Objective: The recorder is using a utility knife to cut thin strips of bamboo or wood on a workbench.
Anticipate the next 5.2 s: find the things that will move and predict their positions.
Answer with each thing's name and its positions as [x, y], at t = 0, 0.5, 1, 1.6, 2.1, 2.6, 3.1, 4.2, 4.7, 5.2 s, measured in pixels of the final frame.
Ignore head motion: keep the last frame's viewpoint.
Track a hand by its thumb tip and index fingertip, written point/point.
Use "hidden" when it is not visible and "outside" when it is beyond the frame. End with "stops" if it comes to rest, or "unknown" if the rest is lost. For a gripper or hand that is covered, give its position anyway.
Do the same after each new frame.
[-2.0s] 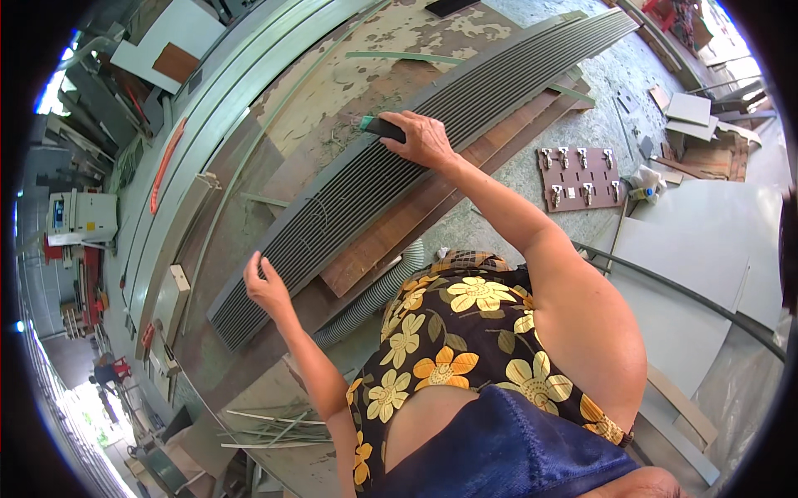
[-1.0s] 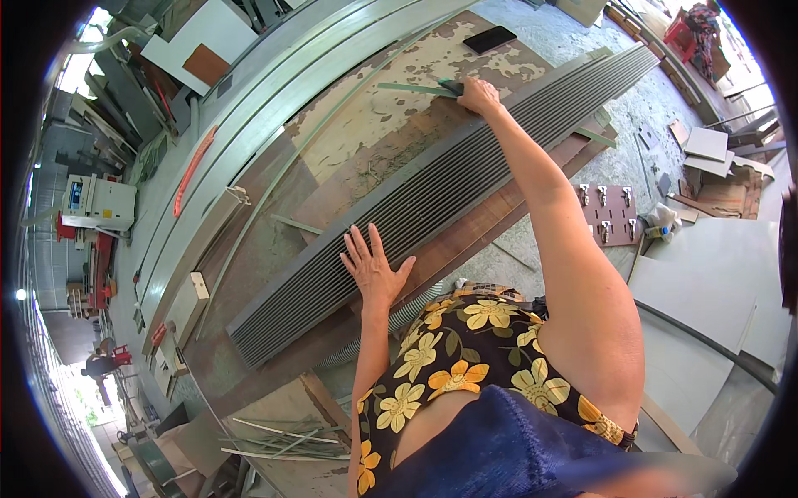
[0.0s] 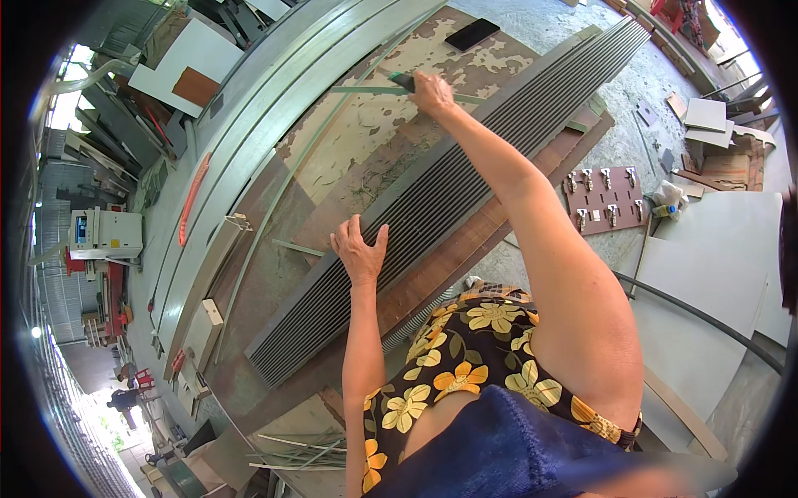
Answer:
black and green utility knife: [404, 81] [284, 111] [297, 235] [365, 285] [367, 305] [361, 271] [367, 286] [401, 212] [378, 256] [375, 262]
thin green and cream strip: [436, 95] [346, 111] [326, 208] [387, 274] [383, 308] [354, 344] [350, 335] [354, 294] [350, 294] [347, 299]
left hand: [385, 225]/[357, 217] [393, 226]/[365, 214] [392, 219]/[362, 208] [336, 328]/[318, 312] [328, 365]/[330, 344] [376, 356]/[362, 344] [362, 368]/[351, 361] [343, 377]/[338, 374] [339, 390]/[339, 387] [328, 413]/[327, 410]
right hand: [407, 96]/[417, 83] [297, 122]/[298, 108] [324, 228]/[303, 220] [393, 275]/[369, 267] [394, 298]/[369, 287] [391, 264]/[363, 254] [390, 291]/[369, 271] [406, 225]/[395, 203] [395, 262]/[376, 243] [391, 267]/[374, 250]

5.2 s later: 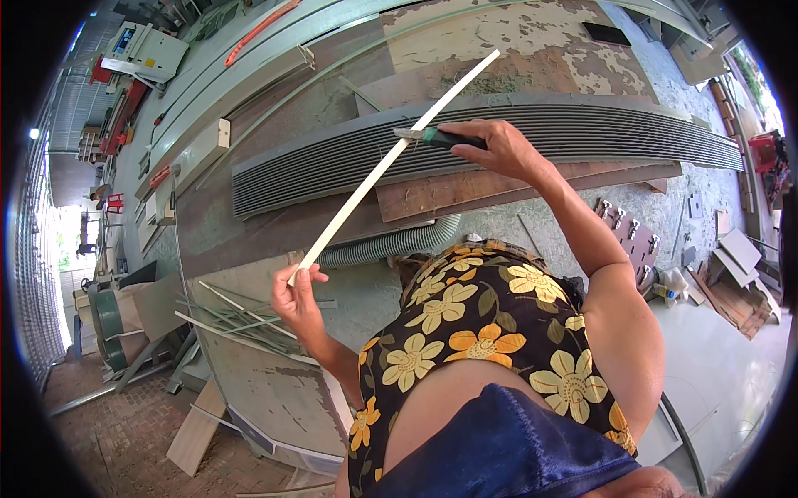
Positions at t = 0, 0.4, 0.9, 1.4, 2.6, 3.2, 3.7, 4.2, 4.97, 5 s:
black and green utility knife: [440, 138] [465, 103] [498, 75] [428, 135] [421, 180] [444, 164] [438, 189] [447, 178] [487, 121] [484, 122]
thin green and cream strip: [389, 159] [386, 161] [388, 160] [384, 161] [418, 170] [420, 169] [416, 178] stops
left hand: [300, 270]/[301, 266] [295, 279]/[296, 274] [295, 275]/[293, 269] [283, 276]/[275, 271] [347, 278]/[338, 274] [349, 268]/[349, 280] [353, 282]/[351, 293] [356, 288]/[358, 296] [346, 298]/[350, 304] [346, 297]/[350, 304]
right hand: [454, 150]/[444, 128] [475, 109]/[472, 93] [497, 82]/[498, 67] [443, 148]/[434, 125] [439, 190]/[434, 169] [458, 176]/[445, 151] [449, 202]/[433, 177] [459, 191]/[446, 166] [484, 137]/[477, 117] [490, 133]/[483, 113]

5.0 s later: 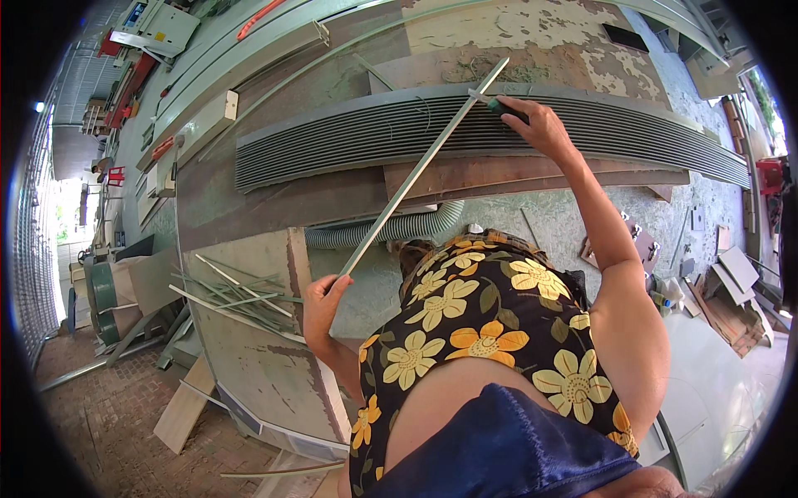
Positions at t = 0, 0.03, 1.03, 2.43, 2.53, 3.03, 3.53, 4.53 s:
black and green utility knife: [500, 107] [497, 108] [499, 80] [423, 165] [422, 165] [432, 140] [434, 116] [461, 71]
thin green and cream strip: [421, 164] [421, 164] [409, 160] [405, 159] [405, 158] [403, 160] [393, 163] [392, 169]
right hand: [496, 123]/[490, 103] [502, 119]/[496, 99] [504, 90]/[502, 72] [436, 176]/[420, 154] [436, 176]/[419, 154] [445, 152]/[433, 129] [445, 127]/[438, 108] [462, 77]/[460, 65]

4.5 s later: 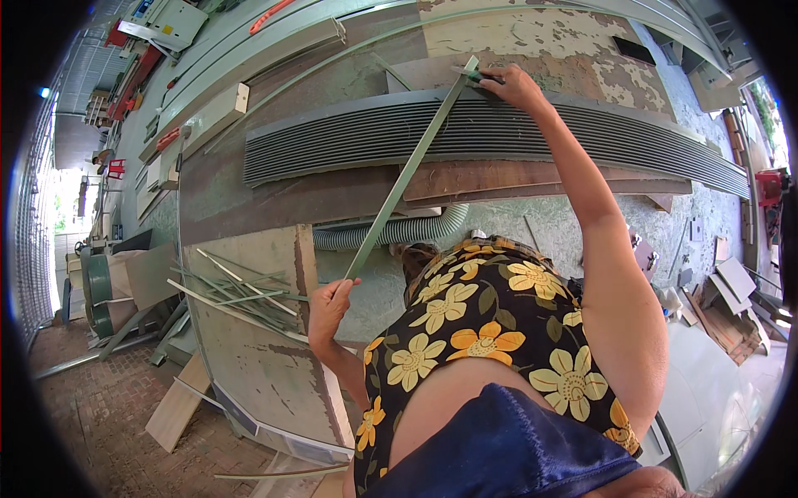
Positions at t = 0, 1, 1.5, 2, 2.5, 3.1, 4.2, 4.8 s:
black and green utility knife: [480, 77] [497, 75] [491, 94] [490, 92] [536, 75] [438, 116] [411, 139] [431, 106]
thin green and cream strip: [409, 168] [414, 172] [416, 175] [420, 174] [419, 180] [309, 110] [340, 205] [363, 194]
left hand: [348, 280]/[357, 284] [344, 288]/[354, 294] [346, 291]/[355, 296] [348, 288]/[358, 293] [348, 294]/[358, 298] [353, 248]/[364, 245] [281, 290]/[248, 269] [286, 285]/[293, 265]
right hand: [481, 83]/[479, 71] [496, 89]/[493, 72] [493, 103]/[486, 84] [493, 103]/[488, 85] [529, 84]/[534, 70] [426, 150]/[430, 133] [430, 156]/[421, 129] [442, 125]/[434, 98]

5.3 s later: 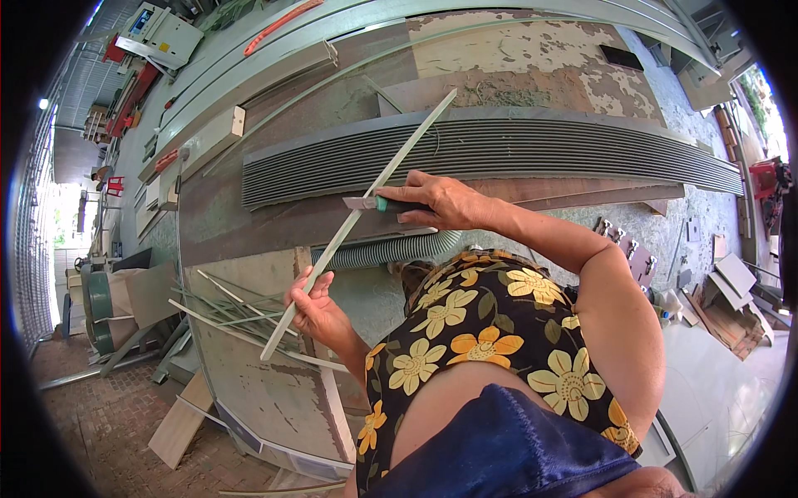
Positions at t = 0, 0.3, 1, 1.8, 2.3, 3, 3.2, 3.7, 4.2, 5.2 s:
black and green utility knife: [389, 204] [407, 172] [453, 111] [429, 183] [425, 187] [449, 155] [442, 156] [485, 109] [490, 103] [512, 108]
thin green and cream strip: [355, 214] [355, 217] [359, 213] [367, 215] [368, 213] [368, 217] [368, 215] [368, 214] stops
right hand: [407, 219]/[381, 188] [422, 186]/[403, 160] [457, 119]/[451, 104] [445, 195]/[428, 172] [442, 196]/[422, 174] [460, 170]/[446, 147] [456, 167]/[443, 145] [486, 119]/[480, 103] [493, 114]/[490, 99] [511, 118]/[514, 96]

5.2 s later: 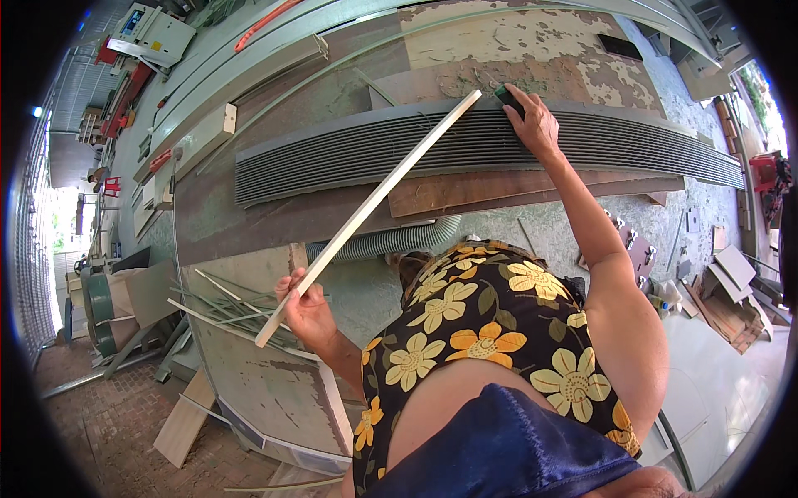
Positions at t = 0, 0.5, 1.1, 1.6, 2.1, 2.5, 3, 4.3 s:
thin green and cream strip: [367, 209] [367, 212] [343, 235] [233, 315] [242, 344] [242, 318] [246, 309] [243, 298]
left hand: [290, 293]/[282, 276] [295, 293]/[292, 279] [289, 301]/[296, 287] [257, 378]/[255, 366] [258, 361]/[255, 355] [273, 327]/[263, 323] [283, 322]/[261, 312] [259, 286]/[231, 316]

